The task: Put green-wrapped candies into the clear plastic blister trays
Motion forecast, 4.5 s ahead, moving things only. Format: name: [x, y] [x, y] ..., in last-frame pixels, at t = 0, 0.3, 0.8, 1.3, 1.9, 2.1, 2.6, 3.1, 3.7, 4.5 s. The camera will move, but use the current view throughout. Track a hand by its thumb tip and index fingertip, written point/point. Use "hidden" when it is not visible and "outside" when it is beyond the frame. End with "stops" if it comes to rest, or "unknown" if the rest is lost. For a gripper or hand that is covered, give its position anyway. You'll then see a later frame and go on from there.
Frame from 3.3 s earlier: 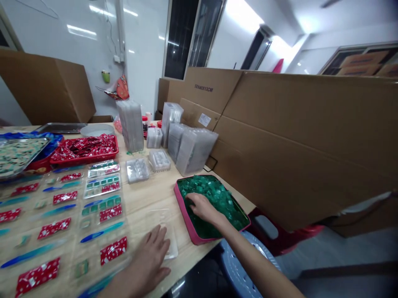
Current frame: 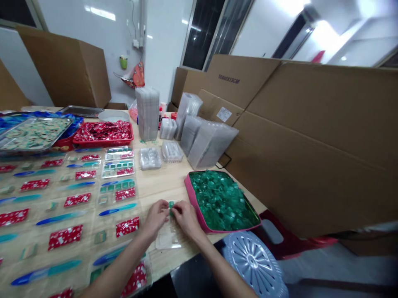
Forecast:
green-wrapped candy: hidden hidden hidden [178, 209] [172, 212] [171, 210] [170, 217] [169, 215] stops
left hand: [171, 210]/[170, 206] [171, 214]/[173, 210] [168, 214]/[168, 212] [176, 213]/[176, 205] [173, 211]/[171, 207] [172, 212]/[169, 209] [173, 221]/[169, 216] [174, 222]/[170, 214] [172, 220]/[169, 216] [171, 217]/[166, 216]
right hand: [173, 209]/[171, 211] [200, 196]/[195, 196] [206, 195]/[202, 196] [178, 212]/[177, 205] [173, 211]/[174, 206] [172, 212]/[175, 209] [170, 218]/[167, 215] [167, 218]/[166, 213] [172, 218]/[172, 217] [213, 224]/[209, 220]

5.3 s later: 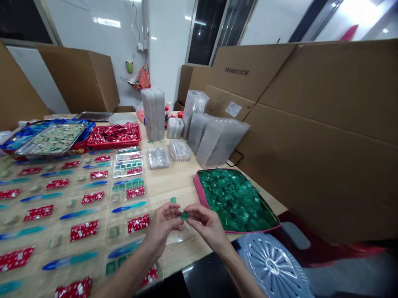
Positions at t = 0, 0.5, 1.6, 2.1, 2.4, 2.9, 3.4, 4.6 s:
green-wrapped candy: [185, 216] [184, 215] [180, 221] stops
green-wrapped candy: hidden hidden hidden hidden [225, 216] [186, 229] [182, 234] [180, 231]
left hand: [185, 218]/[181, 209] [184, 221]/[182, 221] [182, 237]/[176, 230] [188, 231]/[184, 231] [196, 235]/[190, 235] [189, 238]/[187, 229] [196, 276]/[195, 254] [174, 244]/[175, 247]
right hand: [186, 220]/[185, 212] [185, 221]/[186, 216] [183, 224]/[174, 228] [230, 220]/[224, 217] [224, 219]/[223, 214] [190, 230]/[190, 223] [186, 235]/[184, 232] [194, 172]/[189, 171]

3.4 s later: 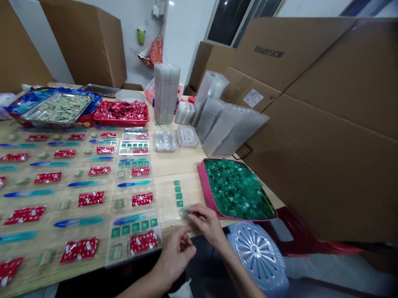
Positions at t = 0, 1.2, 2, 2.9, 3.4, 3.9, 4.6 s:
clear plastic blister tray: [173, 200] [173, 198] [174, 200] [140, 179] [133, 194] [131, 197] [131, 197]
green-wrapped candy: [177, 183] [177, 182] [182, 183] [156, 172] [148, 185] stops
green-wrapped candy: [178, 190] [178, 187] [182, 189] [148, 173] [141, 187] [139, 189] [139, 189]
green-wrapped candy: [178, 196] [180, 194] [181, 196] [139, 174] [132, 188] [131, 191] [131, 191]
green-wrapped candy: [180, 204] [181, 201] [181, 203] [130, 175] [125, 190] stops
green-wrapped candy: [185, 213] [183, 210] hidden [121, 177] [118, 191] stops
left hand: [193, 249]/[194, 231] [174, 220]/[175, 223] [183, 222]/[190, 211] [123, 178]/[118, 171] [116, 193]/[118, 188] [112, 198]/[116, 192] [118, 266]/[117, 231]
right hand: [188, 215]/[186, 212] [201, 158]/[197, 157] [185, 178]/[187, 182] [158, 175]/[162, 174] [154, 186]/[154, 186] [155, 193]/[158, 190] [161, 231]/[160, 223]

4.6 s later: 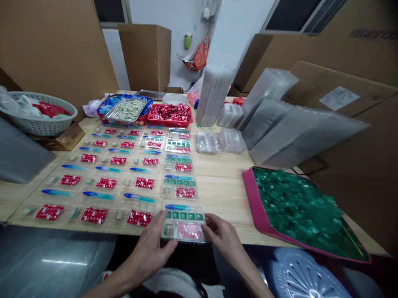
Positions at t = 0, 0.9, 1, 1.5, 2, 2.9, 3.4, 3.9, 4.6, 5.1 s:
clear plastic blister tray: hidden hidden hidden hidden hidden hidden hidden hidden [235, 125] [195, 173]
blister pack with blue pen, red packet and green pieces: [183, 223] [179, 185] [182, 186] [181, 163] [183, 161] [182, 139] [180, 121] [183, 128] stops
blister pack with blue pen and red packet: [180, 188] [179, 190] [182, 190] [181, 167] [182, 164] [181, 141] [180, 123] [182, 130] [182, 127] hidden
blister pack with blue pen, red packet and green pieces: [179, 164] [179, 164] [179, 164] [181, 166] [182, 168] [181, 145] [180, 126] [182, 132] [182, 130] hidden
blister pack with blue pen, red packet and green pieces: [178, 146] [178, 146] [178, 146] [178, 146] [178, 146] [181, 149] [180, 130] [182, 136] [181, 132] hidden
left hand: [171, 240]/[168, 212] [175, 188]/[168, 175] [178, 189]/[169, 176] [177, 165]/[169, 155] [178, 159]/[169, 153] [178, 135]/[175, 134] [177, 118]/[173, 117] [174, 122]/[175, 123] [177, 139]/[169, 134] [191, 191]/[195, 181]
right hand: [205, 225]/[202, 218] [196, 186]/[195, 184] [198, 188]/[196, 186] [196, 165]/[194, 164] [195, 162]/[193, 164] [193, 141]/[190, 142] [192, 121]/[189, 123] [192, 127]/[190, 129] [224, 150]/[219, 149] [202, 196]/[199, 187]

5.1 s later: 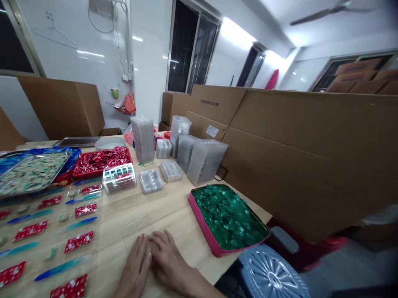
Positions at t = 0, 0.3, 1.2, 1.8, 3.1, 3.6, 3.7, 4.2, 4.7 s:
pink tin of green candies: [228, 218] [228, 217] [183, 215] stops
clear plastic blister tray: [138, 236] [146, 296] stops
small clump of green-wrapped candies: hidden hidden hidden hidden [130, 281] [129, 286] [129, 288] [129, 291] [132, 288]
left hand: [145, 255]/[147, 237] [146, 278]/[150, 254] outside/[143, 282] outside/[143, 283] [131, 290]/[126, 286] [132, 294]/[125, 288] [131, 296]/[127, 289] [128, 291]/[122, 293] [130, 290]/[125, 280]
right hand: [156, 257]/[150, 247] [206, 221]/[203, 223] [185, 219]/[184, 213] [182, 219]/[180, 218] [131, 289]/[135, 270] [131, 286]/[132, 264] [129, 292]/[127, 275] [137, 279]/[138, 289] [148, 270]/[148, 277]

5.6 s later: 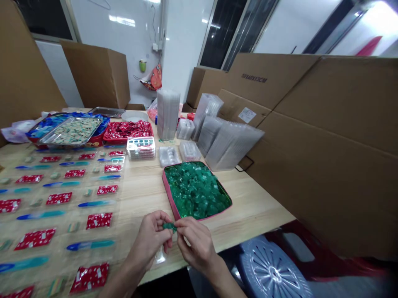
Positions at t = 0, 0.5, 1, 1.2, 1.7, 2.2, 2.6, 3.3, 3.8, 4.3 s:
small clump of green-wrapped candies: [170, 227] [185, 217] [181, 221] [179, 207] hidden hidden hidden hidden hidden hidden
left hand: [174, 233]/[172, 224] [183, 223]/[185, 214] [184, 224]/[183, 215] [183, 209]/[184, 206] [190, 221]/[190, 220] [183, 217]/[186, 219] [181, 221]/[186, 217] [178, 222]/[186, 216] [178, 221]/[185, 214] [187, 196]/[186, 193]
right hand: [181, 233]/[173, 238] [195, 217]/[190, 223] [208, 203]/[205, 206] [199, 209]/[196, 215] [191, 200]/[188, 202] [185, 201]/[182, 202] [188, 200]/[183, 201] [190, 194]/[188, 197] [188, 196]/[187, 198] [189, 197]/[194, 197]

